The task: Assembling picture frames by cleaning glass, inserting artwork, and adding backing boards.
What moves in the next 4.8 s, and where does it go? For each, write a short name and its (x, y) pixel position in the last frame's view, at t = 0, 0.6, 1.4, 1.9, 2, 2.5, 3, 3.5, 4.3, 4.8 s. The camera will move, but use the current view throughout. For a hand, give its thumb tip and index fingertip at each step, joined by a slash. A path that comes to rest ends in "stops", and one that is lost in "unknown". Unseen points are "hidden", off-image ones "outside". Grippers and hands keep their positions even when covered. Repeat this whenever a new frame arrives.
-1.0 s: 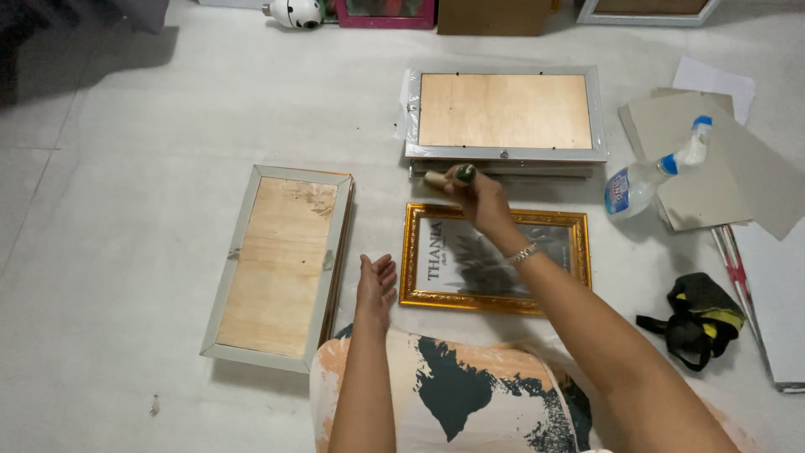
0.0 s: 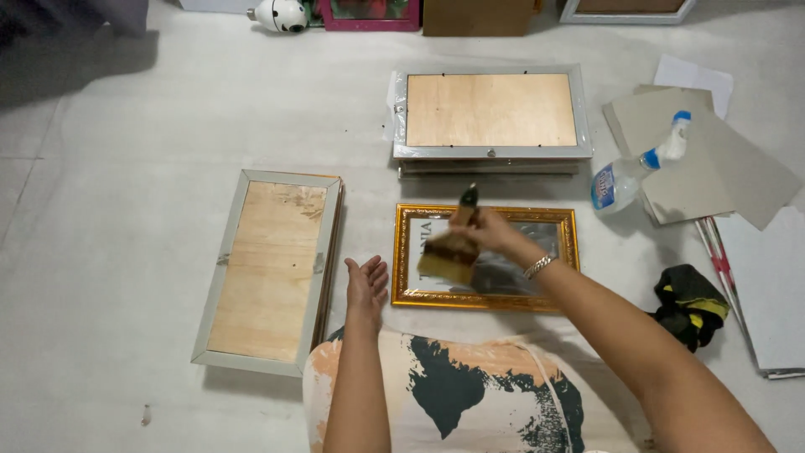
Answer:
wide paintbrush with green-tipped wooden handle: (457, 239) (510, 238) (592, 187) (601, 215) (617, 184) (483, 208) (419, 225) (642, 246) (419, 274) (643, 299)
right hand: (454, 229)/(453, 225) (513, 223)/(509, 220) (592, 192)/(590, 184) (605, 210)/(602, 203) (610, 185)/(618, 177) (490, 208)/(491, 195) (415, 215)/(420, 223) (634, 236)/(648, 242) (416, 270)/(421, 263) (635, 295)/(642, 288)

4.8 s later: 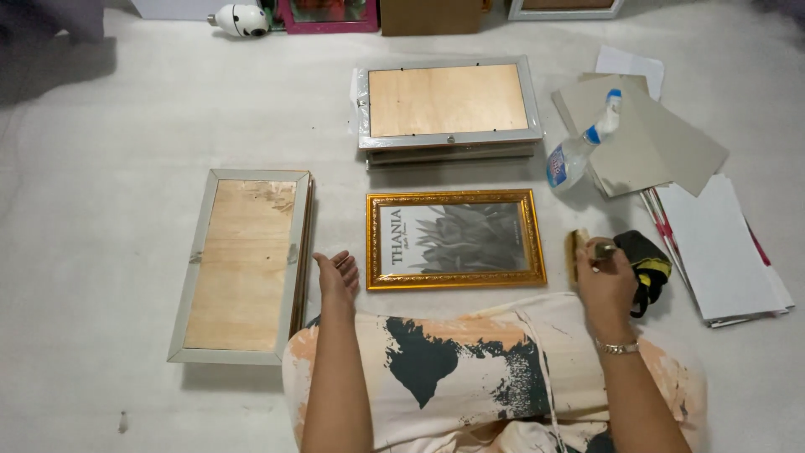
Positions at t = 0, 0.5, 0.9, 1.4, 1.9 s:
wide paintbrush with green-tipped wooden handle: (587, 254) (414, 271) (416, 271) (601, 208) (583, 217)
right hand: (580, 251)/(586, 245) (408, 290)/(410, 270) (420, 272)/(421, 265) (596, 234)/(595, 216) (578, 246)/(567, 232)

